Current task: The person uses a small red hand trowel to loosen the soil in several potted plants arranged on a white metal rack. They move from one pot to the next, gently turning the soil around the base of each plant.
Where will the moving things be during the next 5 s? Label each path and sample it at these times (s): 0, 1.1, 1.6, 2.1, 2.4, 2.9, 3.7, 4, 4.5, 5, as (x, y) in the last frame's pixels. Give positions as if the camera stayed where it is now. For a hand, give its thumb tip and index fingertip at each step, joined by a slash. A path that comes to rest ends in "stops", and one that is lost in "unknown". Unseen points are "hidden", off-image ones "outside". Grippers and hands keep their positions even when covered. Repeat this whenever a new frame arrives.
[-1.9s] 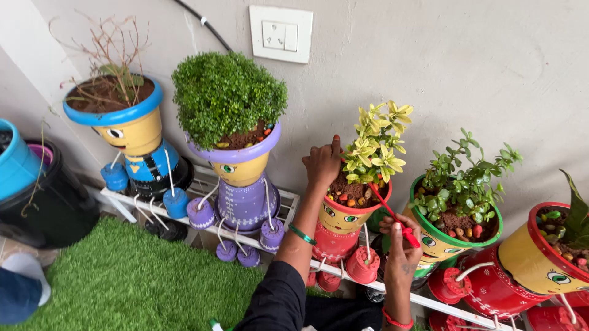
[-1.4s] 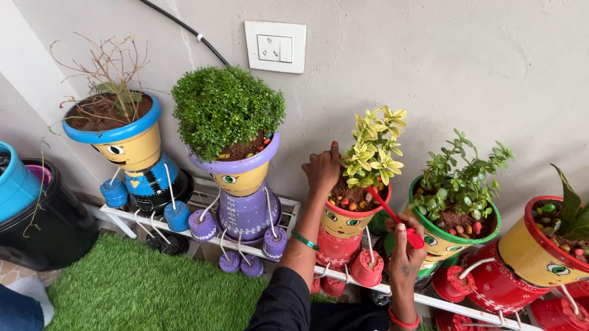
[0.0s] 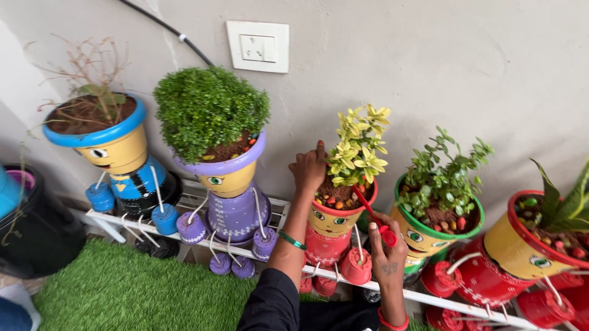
small red hand trowel: (371, 212) (372, 217) (386, 233) (391, 213) (389, 211) (389, 197) (385, 192) (378, 205) (370, 209) (374, 208)
right hand: (374, 224)/(375, 216) (372, 232)/(374, 224) (393, 248)/(394, 245) (398, 215)/(403, 214) (396, 208)/(400, 209) (394, 190)/(396, 194) (388, 194)/(389, 193) (382, 213)/(376, 202) (372, 219)/(370, 211) (376, 220)/(375, 210)

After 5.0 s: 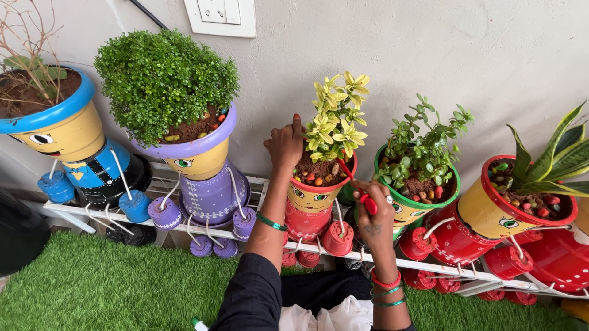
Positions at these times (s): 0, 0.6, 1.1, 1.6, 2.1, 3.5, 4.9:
right hand: (356, 193)/(355, 184) (359, 202)/(358, 192) (362, 206)/(360, 194) (357, 203)/(352, 192) (356, 201)/(352, 188) (356, 209)/(353, 195) (373, 204)/(369, 192)

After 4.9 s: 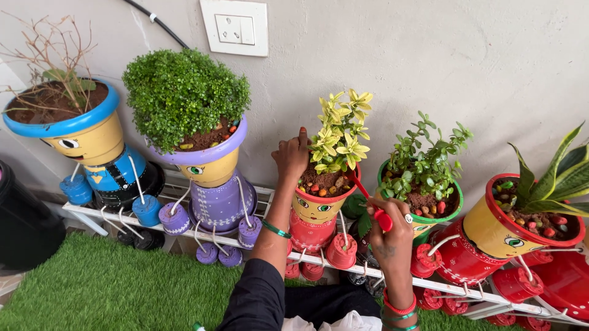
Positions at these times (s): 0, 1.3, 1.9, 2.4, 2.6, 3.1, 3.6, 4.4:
small red hand trowel: (367, 197) (357, 197) (362, 186) (369, 181) (367, 182) (368, 192) (361, 202) (358, 204)
right hand: (376, 213)/(372, 202) (361, 209)/(360, 200) (363, 190)/(362, 182) (376, 180)/(370, 180) (370, 180)/(366, 180) (375, 195)/(373, 193) (372, 209)/(372, 208) (368, 211)/(367, 209)

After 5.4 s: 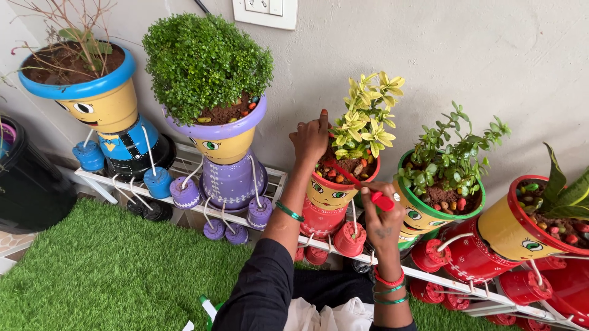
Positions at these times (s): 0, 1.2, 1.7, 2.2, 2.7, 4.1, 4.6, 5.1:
small red hand trowel: (357, 183) (368, 189) (353, 189) (360, 190) (375, 205) (381, 214) (395, 214) (375, 189)
left hand: (325, 114)/(328, 132) (326, 115)/(329, 134) (320, 114)/(328, 131) (320, 114)/(328, 131) (322, 124)/(309, 108) (321, 137)/(297, 112) (249, 174)/(276, 146) (252, 186)/(283, 169)
right hand: (365, 188)/(364, 189) (380, 192)/(377, 192) (361, 198)/(362, 195) (367, 197)/(368, 194) (381, 211)/(381, 208) (385, 219)/(386, 215) (398, 217)/(397, 212) (374, 193)/(375, 186)

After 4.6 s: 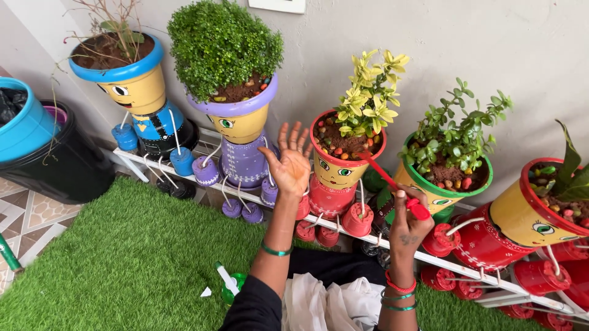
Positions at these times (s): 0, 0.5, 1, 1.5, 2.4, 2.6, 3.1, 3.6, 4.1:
small red hand trowel: (390, 181) (376, 160) stops
green spray bottle with white nozzle: (234, 286) (234, 286) (234, 286) (234, 286) (234, 286) (234, 286) (239, 281) (254, 287) (253, 283)
left hand: (260, 149)/(287, 124) (262, 160)/(292, 145) (246, 174)/(278, 149) (202, 189)/(226, 167) (201, 297)/(182, 311) (198, 266)/(197, 262) (182, 256)/(208, 225) (184, 226)/(212, 195) (182, 226)/(211, 197)
right hand: (401, 191)/(401, 187) (380, 170)/(382, 164) (378, 187)/(391, 178) (304, 226)/(313, 201) (317, 245)/(315, 235) (309, 246)/(310, 237) (227, 282)/(231, 252) (247, 277)/(246, 268) (243, 271)/(245, 261)

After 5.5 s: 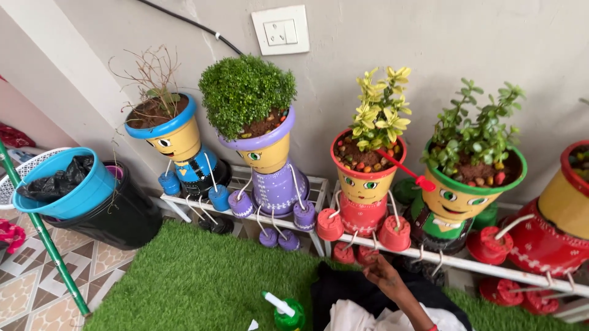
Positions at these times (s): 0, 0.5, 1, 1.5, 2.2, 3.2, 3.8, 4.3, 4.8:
left hand: (273, 312)/(261, 308) (276, 215)/(307, 183) (290, 204)/(323, 178) (292, 211)/(318, 189) (308, 215)/(334, 196) (347, 246)/(363, 225) (338, 264)/(333, 265) (338, 285)/(330, 269) (307, 203)/(321, 181)
right hand: (365, 266)/(362, 255) (413, 203)/(420, 185) (408, 197)/(416, 186) (332, 242)/(356, 211) (327, 267)/(323, 243) (355, 258)/(350, 236) (365, 278)/(366, 275) (419, 308)/(418, 292) (398, 199)/(421, 172)

